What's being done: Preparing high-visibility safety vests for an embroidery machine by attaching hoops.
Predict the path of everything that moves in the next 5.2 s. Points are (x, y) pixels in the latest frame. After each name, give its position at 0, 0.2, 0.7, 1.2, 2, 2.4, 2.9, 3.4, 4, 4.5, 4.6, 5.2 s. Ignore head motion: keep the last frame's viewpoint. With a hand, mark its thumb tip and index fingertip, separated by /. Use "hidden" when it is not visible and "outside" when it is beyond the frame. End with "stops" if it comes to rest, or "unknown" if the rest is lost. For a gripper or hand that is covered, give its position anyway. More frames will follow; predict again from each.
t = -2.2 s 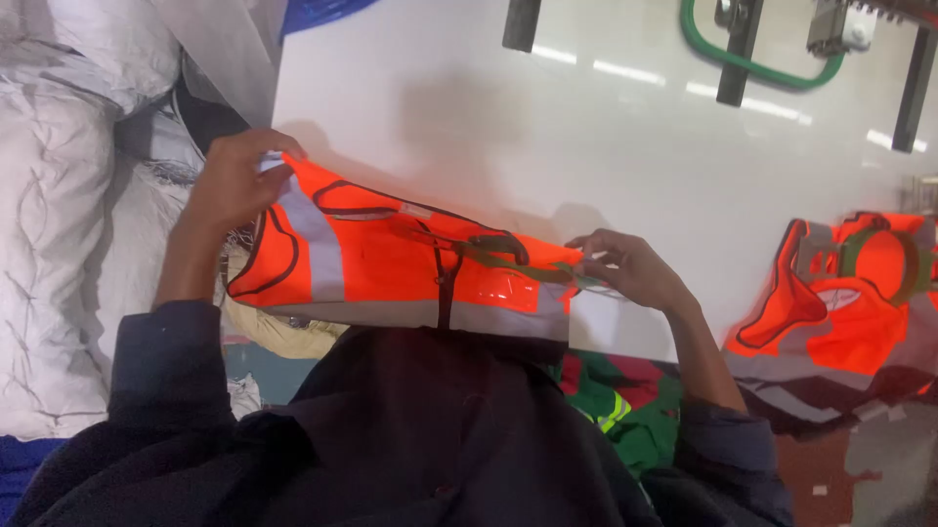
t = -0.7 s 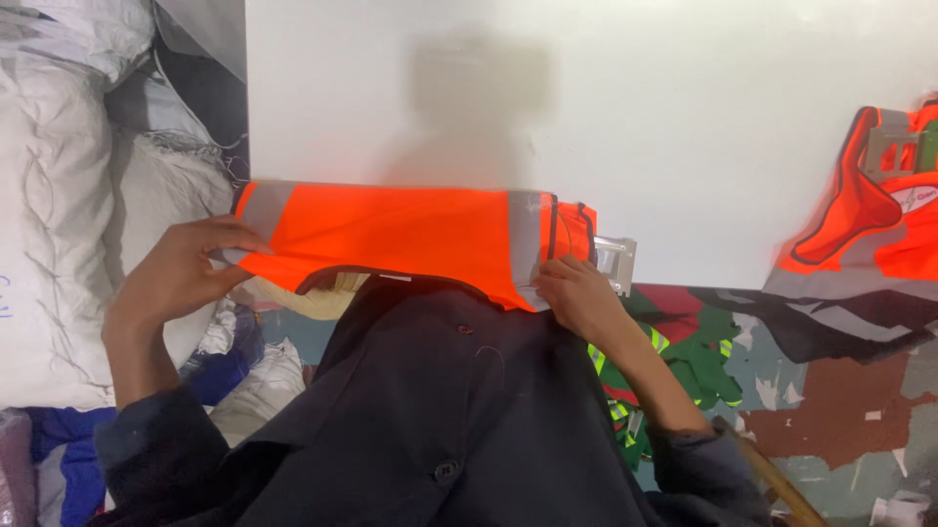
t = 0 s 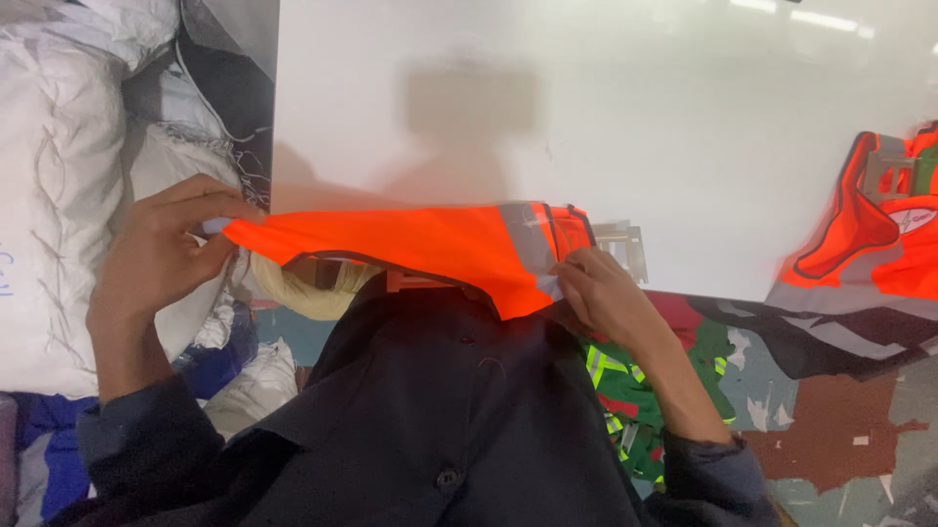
orange high-visibility vest: (410, 246) (392, 246) (403, 220) (441, 179) (438, 153) (432, 186) (427, 185) (424, 176) (424, 176) (445, 193) (447, 186) (434, 199)
green embroidery hoop with metal brackets: (608, 252) (474, 287) (541, 243) (522, 170) (540, 148) (505, 180) (505, 180) (509, 161) (518, 164) stops
left hand: (232, 233)/(256, 205) (180, 207)/(197, 183) (173, 119)/(170, 85) (338, 40)/(322, 2) (450, 152)/(449, 138) (519, 68)/(514, 68) (517, 36)/(516, 20) (468, 172)/(465, 107) (443, 276)/(427, 224) (357, 267)/(315, 232) (337, 270)/(296, 239) (338, 36)/outside
right hand: (565, 286)/(554, 270) (609, 279)/(597, 259) (642, 215)/(641, 201) (603, 78)/(620, 55) (598, 161)/(621, 142) (575, 100)/(575, 95) (576, 93)/(587, 74) (563, 134)/(595, 114) (485, 264)/(520, 229) (518, 291)/(562, 260) (533, 295)/(574, 267) (533, 106)/(550, 68)

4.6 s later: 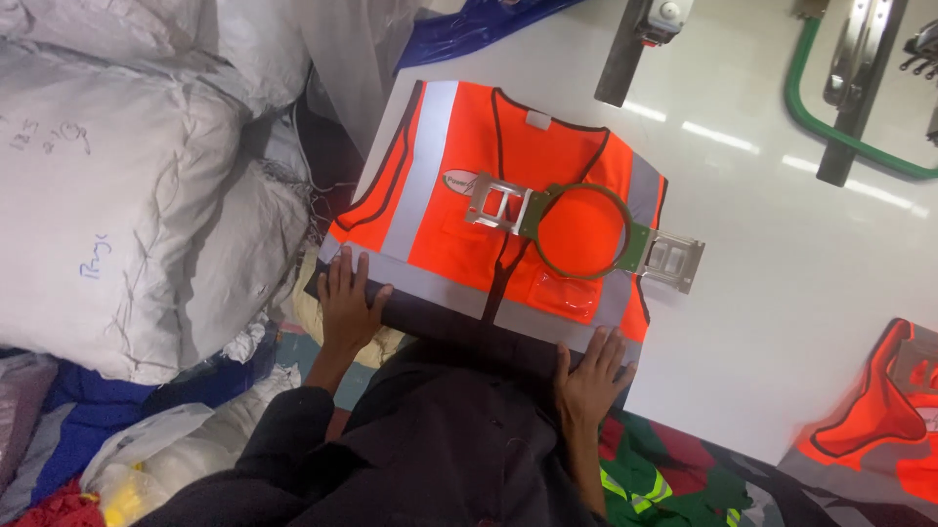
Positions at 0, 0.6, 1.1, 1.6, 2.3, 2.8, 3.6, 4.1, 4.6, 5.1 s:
orange high-visibility vest: (501, 237) (486, 246) (500, 243) (477, 239) (489, 245) (487, 254) (474, 236) (487, 230) (500, 214) (505, 211)
left hand: (389, 293)/(361, 259) (437, 99)/(425, 64) (430, 79)/(439, 77) (292, 314)/(267, 311) (290, 314)/(280, 309) (300, 311)/(296, 306) (561, 206)/(562, 190) (529, 201)/(520, 209) (534, 200)/(542, 212) (535, 196)/(525, 206)
right hand: (563, 351)/(605, 333) (592, 183)/(613, 155) (636, 160)/(651, 160) (597, 391)/(634, 405) (605, 423)/(607, 405) (619, 413)/(622, 409) (588, 240)/(609, 227) (598, 226)/(608, 227) (596, 231)/(598, 212) (606, 226)/(606, 215)

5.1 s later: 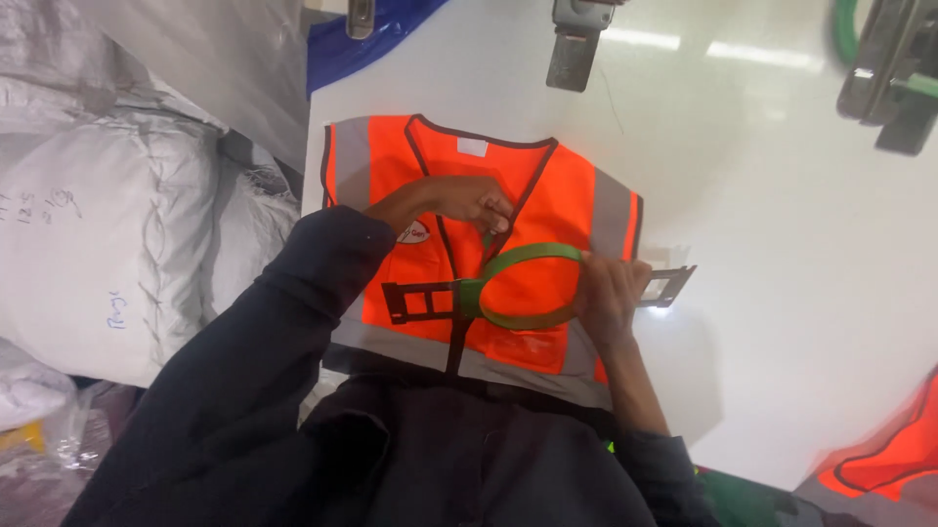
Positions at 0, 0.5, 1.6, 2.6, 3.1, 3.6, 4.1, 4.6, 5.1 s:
orange high-visibility vest: (466, 263) (451, 301) (421, 303) (421, 303) (421, 303) (421, 303) (421, 303) (427, 316) (431, 305)
green embroidery hoop with metal brackets: (533, 287) (719, 324) (748, 317) stops
green lower hoop ring: (490, 239) (489, 248) hidden hidden (477, 255) (477, 255) hidden hidden hidden
left hand: (506, 232)/(498, 241) (502, 231)/(514, 218) (496, 331)/(472, 267) (493, 348)/(463, 284) (490, 336)/(462, 282) (501, 338)/(474, 276) (501, 296)/(492, 241) (525, 203)/(509, 177) (547, 187)/(526, 175)
right hand: (589, 262)/(585, 255) (781, 342)/(791, 329) (545, 295)/(605, 252) (539, 312)/(599, 276) (520, 329)/(605, 292) (513, 345)/(601, 300) (536, 311)/(606, 270) (589, 222)/(623, 209) (606, 222)/(620, 230)

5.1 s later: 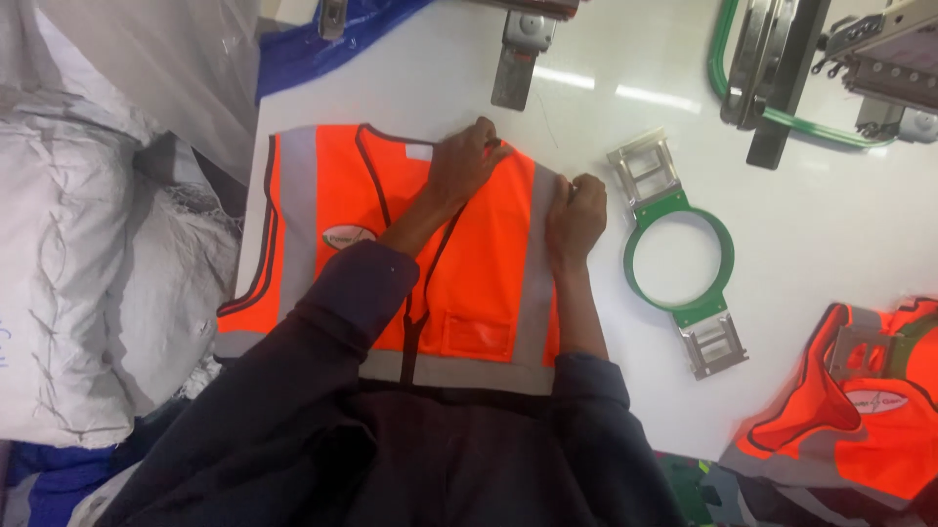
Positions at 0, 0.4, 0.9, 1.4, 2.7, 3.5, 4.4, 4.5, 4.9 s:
orange high-visibility vest: (403, 271) (419, 258) stops
left hand: (511, 147)/(491, 139) (359, 150)/(332, 112) (390, 215)/(370, 161) (439, 285)/(422, 267) (476, 253)/(455, 199) (454, 219)/(456, 208) (456, 214)/(455, 213) (456, 213)/(456, 209) (450, 205)/(453, 203)
right hand: (562, 177)/(573, 185) (573, 175)/(576, 179) (557, 202)/(588, 178) (509, 254)/(552, 224) (511, 210)/(540, 168) (529, 263)/(567, 239) (523, 261)/(566, 237) (519, 259)/(565, 234) (474, 197)/(514, 152)

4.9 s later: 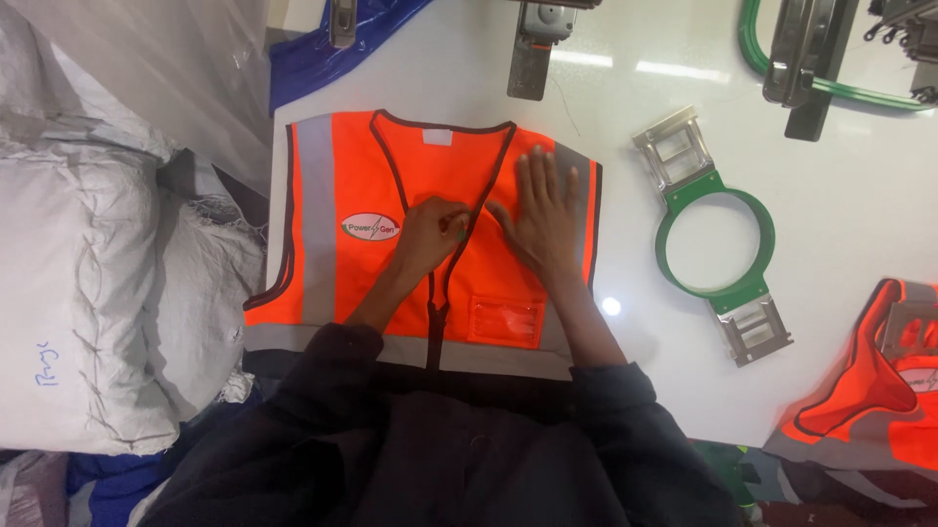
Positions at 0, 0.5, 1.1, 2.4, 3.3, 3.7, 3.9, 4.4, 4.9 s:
green lower hoop ring: (465, 230) (461, 226) (461, 226) (461, 226) (461, 226) (461, 226) (461, 226) (460, 210) (460, 224)
left hand: (466, 216)/(469, 213) (463, 277)/(452, 269) (502, 304)/(462, 239) (493, 284)/(443, 226) (498, 307)/(452, 254) (498, 312)/(463, 261) (497, 309)/(463, 258) (473, 258)/(453, 215) (476, 277)/(456, 236)
right hand: (489, 206)/(529, 158) (491, 185)/(522, 139) (491, 186)/(520, 138) (502, 295)/(582, 249) (506, 185)/(534, 125) (520, 207)/(561, 155) (522, 232)/(556, 188) (539, 226)/(553, 197) (538, 221)/(556, 195)

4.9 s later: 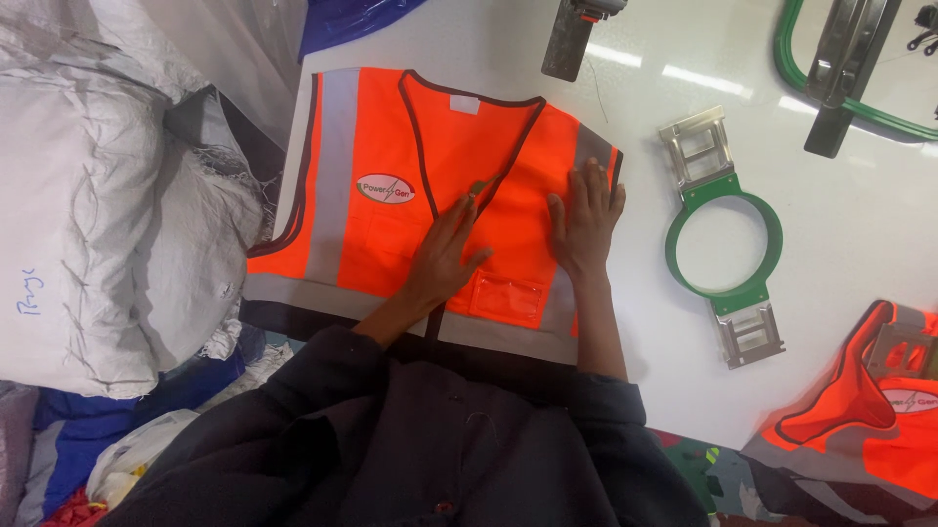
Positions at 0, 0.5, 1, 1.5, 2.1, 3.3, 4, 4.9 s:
left hand: (486, 246)/(471, 203) (509, 285)/(468, 202) (504, 289)/(471, 221) (507, 289)/(462, 231) (503, 291)/(464, 232) (506, 323)/(492, 258) (506, 311)/(493, 253) (498, 257)/(471, 194)
right hand: (553, 197)/(573, 173) (534, 238)/(585, 201) (524, 232)/(579, 195) (525, 159)/(544, 108) (559, 201)/(594, 162) (535, 240)/(581, 196) (537, 243)/(574, 206) (537, 244)/(576, 207)

